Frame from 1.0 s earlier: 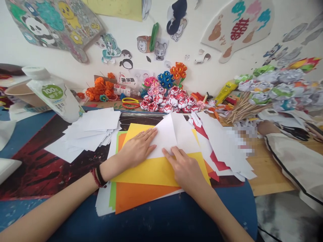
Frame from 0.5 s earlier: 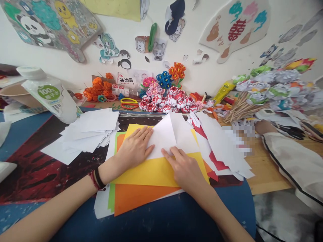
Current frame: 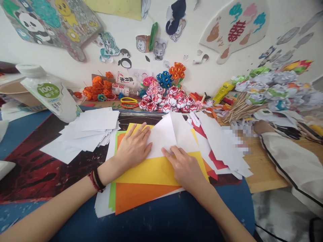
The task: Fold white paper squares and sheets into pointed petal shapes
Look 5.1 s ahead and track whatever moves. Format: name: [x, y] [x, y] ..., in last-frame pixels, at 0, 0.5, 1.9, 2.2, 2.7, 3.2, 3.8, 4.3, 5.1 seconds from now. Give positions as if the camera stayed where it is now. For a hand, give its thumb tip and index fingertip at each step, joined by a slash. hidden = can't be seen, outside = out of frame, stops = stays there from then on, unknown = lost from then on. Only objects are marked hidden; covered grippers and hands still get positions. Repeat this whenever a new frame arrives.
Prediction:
folded white paper sheet: [170, 136] [167, 137] [173, 138] [172, 137] [171, 137] [172, 137] [174, 137] [166, 143] [164, 141]
left hand: [152, 142]/[152, 131] [130, 166]/[137, 149] [168, 137]/[176, 131] [168, 133]/[174, 124] [171, 127]/[172, 119] [172, 126]/[174, 118] [172, 124]/[177, 117] [172, 124]/[176, 118] [170, 121]/[175, 113]
right hand: [177, 161]/[163, 148] [178, 162]/[163, 149] [178, 162]/[164, 148] [178, 161]/[164, 148] [177, 161]/[164, 148] [176, 161]/[163, 148] [181, 159]/[166, 145] [176, 138]/[171, 136] [171, 130]/[171, 127]

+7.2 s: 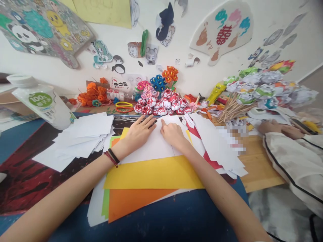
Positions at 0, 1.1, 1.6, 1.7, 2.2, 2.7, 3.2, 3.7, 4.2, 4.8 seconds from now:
folded white paper sheet: [156, 143] [157, 144] [157, 144] [157, 144] [157, 143] [157, 143] [159, 144] [154, 143] [176, 126] [151, 147]
left hand: [151, 130]/[158, 126] [155, 126]/[159, 124] [148, 133]/[153, 131] [145, 136]/[150, 133] [118, 163]/[131, 153] [114, 160]/[122, 158] [153, 132]/[147, 134] [150, 123]/[138, 127] [140, 115]/[145, 112] [133, 136]/[141, 125]
right hand: [163, 127]/[163, 119] [163, 128]/[163, 119] [163, 128]/[163, 119] [163, 128]/[163, 119] [164, 128]/[163, 119] [164, 127]/[163, 119] [168, 127]/[166, 122] [185, 119]/[180, 114] [177, 120]/[177, 107] [171, 132]/[167, 135]

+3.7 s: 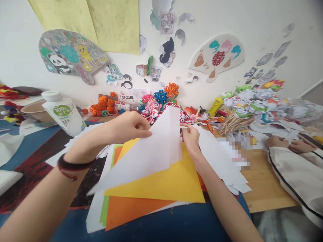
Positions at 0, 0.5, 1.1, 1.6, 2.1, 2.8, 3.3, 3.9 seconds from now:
folded white paper sheet: [154, 151] [174, 137] [151, 156] [151, 153] [156, 150] [157, 145] [158, 140] [159, 141]
left hand: [150, 133]/[139, 136] [142, 125]/[146, 123] [135, 144]/[143, 135] [119, 159]/[136, 154] [121, 153]/[135, 148] [127, 152]/[136, 148] [140, 141]/[126, 145] [139, 138]/[138, 129]
right hand: [184, 130]/[180, 125] [176, 131]/[176, 119] [171, 142]/[167, 145] [168, 140]/[168, 141] [174, 138]/[169, 136] [171, 157]/[162, 150] unknown

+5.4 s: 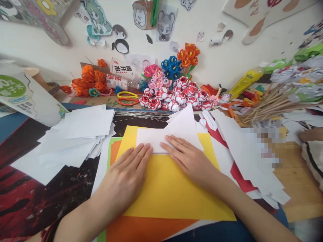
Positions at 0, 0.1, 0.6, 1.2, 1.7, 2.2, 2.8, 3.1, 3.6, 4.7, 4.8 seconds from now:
left hand: [142, 168]/[154, 151] [142, 168]/[153, 151] [135, 165]/[142, 147] [126, 158]/[137, 148] [121, 161]/[136, 153] [117, 166]/[136, 153] [113, 168]/[136, 153] [112, 169]/[136, 152] [112, 170]/[135, 153] [111, 172]/[135, 156] [110, 173]/[134, 156]
right hand: [174, 155]/[162, 144] [174, 156]/[161, 144] [170, 160]/[161, 145] unknown

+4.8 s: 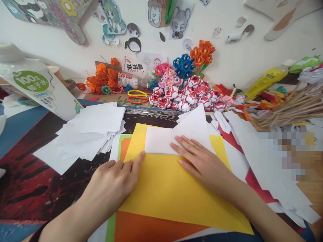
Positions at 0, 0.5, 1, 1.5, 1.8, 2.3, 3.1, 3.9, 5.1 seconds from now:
folded white paper sheet: [182, 133] [183, 133] [187, 134] [188, 133] [188, 133] [188, 133] [196, 134] [195, 137] [193, 137]
left hand: [120, 168]/[144, 154] [137, 166]/[148, 158] [173, 163]/[183, 153] [176, 160]/[182, 154] [174, 157]/[183, 152] [174, 160]/[184, 152] [182, 144]/[194, 136] [182, 145]/[196, 137] [180, 145]/[193, 136]

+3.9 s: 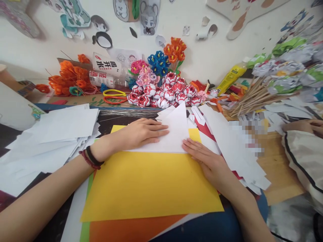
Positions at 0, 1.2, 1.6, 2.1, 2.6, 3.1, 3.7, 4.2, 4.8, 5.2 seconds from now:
right hand: [199, 156]/[182, 146] [165, 163]/[156, 149] [165, 165]/[158, 151] [171, 164]/[166, 152] [167, 164]/[164, 149] [164, 165]/[159, 150] [168, 165]/[164, 154] [168, 162]/[165, 150] [182, 163]/[178, 151] [196, 165]/[195, 154]

